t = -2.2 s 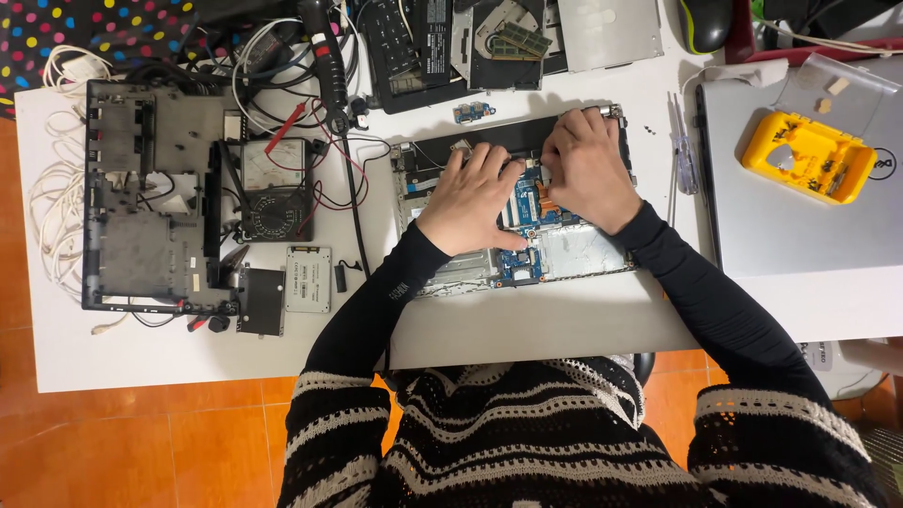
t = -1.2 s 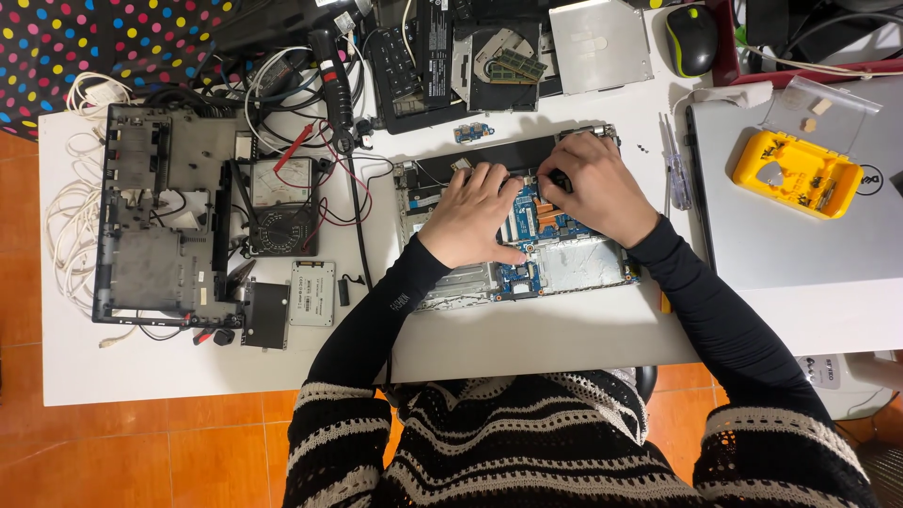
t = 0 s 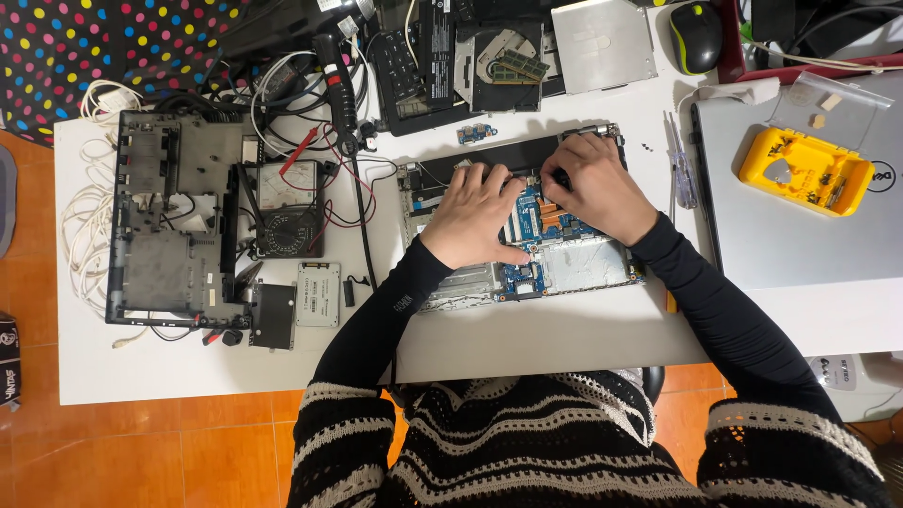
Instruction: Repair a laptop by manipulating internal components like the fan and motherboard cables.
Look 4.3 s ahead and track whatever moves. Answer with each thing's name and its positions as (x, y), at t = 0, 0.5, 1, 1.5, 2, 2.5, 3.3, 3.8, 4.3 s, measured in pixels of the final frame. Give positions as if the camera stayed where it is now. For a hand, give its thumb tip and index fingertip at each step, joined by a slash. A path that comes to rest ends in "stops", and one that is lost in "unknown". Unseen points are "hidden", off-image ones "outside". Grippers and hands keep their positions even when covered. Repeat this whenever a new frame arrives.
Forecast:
left hand: (524, 264)/(513, 184) (522, 264)/(514, 183) (525, 264)/(517, 182) (525, 265)/(516, 182) (526, 267)/(518, 183) (522, 266)/(516, 185) (527, 268)/(518, 177) (545, 245)/(511, 187) (543, 243)/(513, 187)

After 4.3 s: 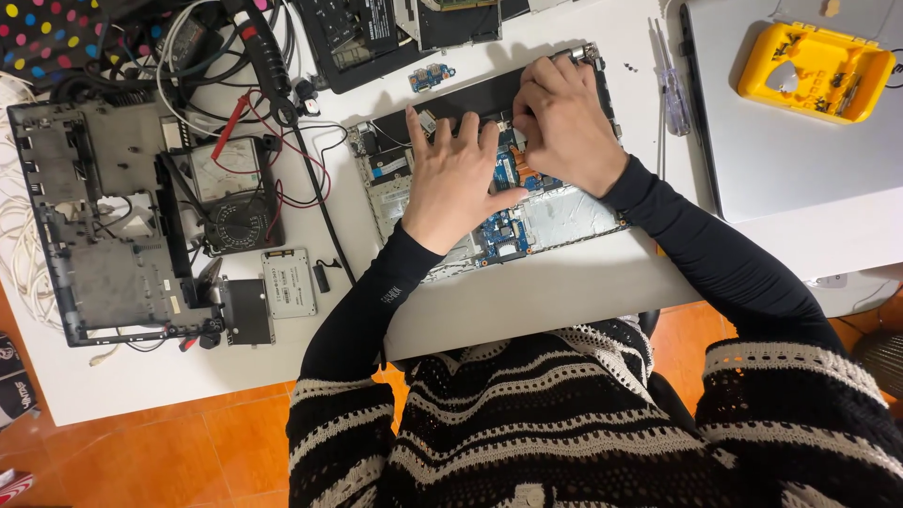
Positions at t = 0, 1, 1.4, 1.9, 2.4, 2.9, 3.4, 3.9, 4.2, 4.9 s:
thin black laptop cable with connector: (506, 127) (510, 125) (508, 123) (523, 123) (523, 127) (531, 131) (530, 127) stops
left hand: (523, 195)/(484, 134) (523, 195)/(482, 131) (525, 196)/(480, 134) (507, 133)/(495, 124) (504, 132)/(499, 113) (508, 136)/(511, 132) (503, 128)/(508, 125) (517, 140)/(508, 129) (519, 135)/(511, 130) (507, 133)/(510, 126)
right hand: (529, 129)/(528, 124) (539, 126)/(535, 121) (535, 118)/(532, 105) (590, 92)/(586, 77) (557, 123)/(555, 111) (552, 125)/(553, 112) (554, 124)/(551, 110) (546, 135)/(550, 106) stops

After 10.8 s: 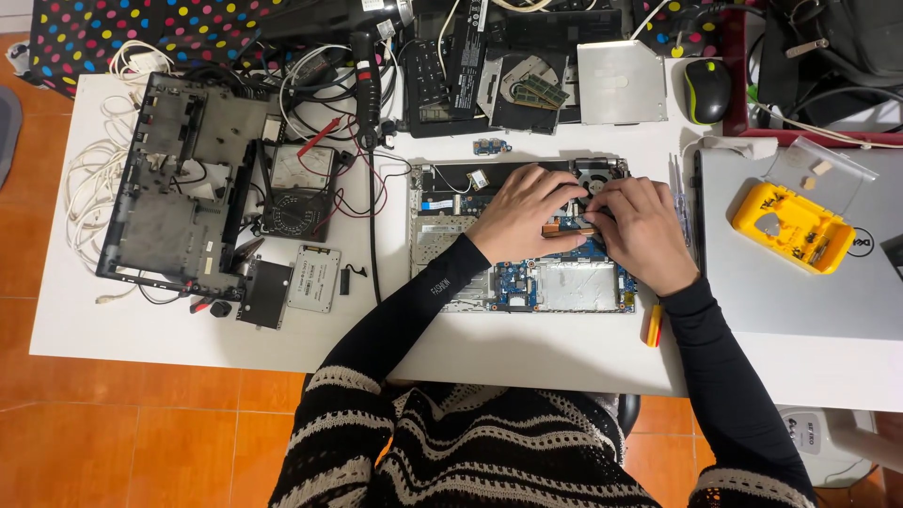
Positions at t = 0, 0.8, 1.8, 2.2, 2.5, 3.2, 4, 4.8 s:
thin black laptop cable with connector: (581, 210) (583, 210) (589, 207) (597, 221) (595, 217) stops
left hand: (583, 242)/(579, 194) (583, 242)/(581, 193) (587, 244)/(584, 193) (580, 235)/(584, 171) (572, 224)/(578, 188) stops
right hand: (590, 219)/(595, 209) (592, 217)/(597, 207) (609, 216)/(604, 208) (615, 221)/(611, 215) (614, 219)/(608, 212) stops

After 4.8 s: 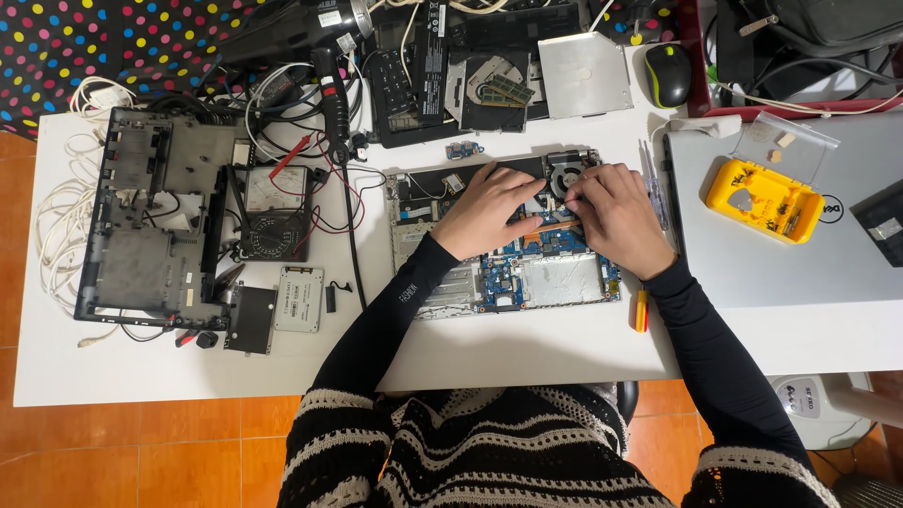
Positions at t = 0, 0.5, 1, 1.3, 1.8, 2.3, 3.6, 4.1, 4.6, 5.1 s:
right hand: (574, 205)/(573, 197) (573, 205)/(573, 199) (576, 207)/(575, 199) (573, 200)/(574, 194) (587, 195)/(586, 187) (568, 201)/(579, 169) stops

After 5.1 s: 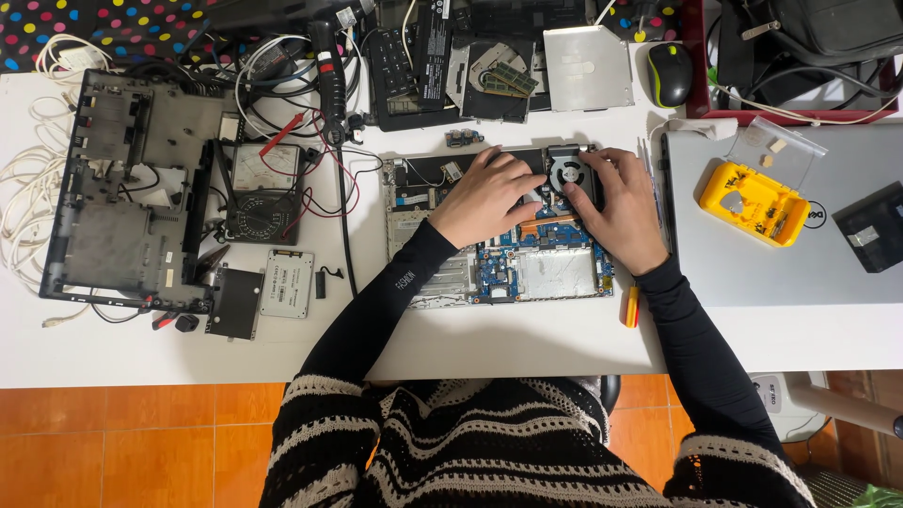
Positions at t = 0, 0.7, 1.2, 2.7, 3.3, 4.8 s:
left hand: (539, 208)/(541, 180) (539, 209)/(541, 183) (538, 212)/(540, 182) (547, 218)/(541, 181) (547, 221)/(544, 176) (347, 91)/(320, 70)
right hand: (568, 189)/(585, 156) (570, 189)/(586, 156) (570, 191)/(587, 157) (568, 190)/(583, 158) (568, 191)/(583, 159) (647, 298)/(647, 286)

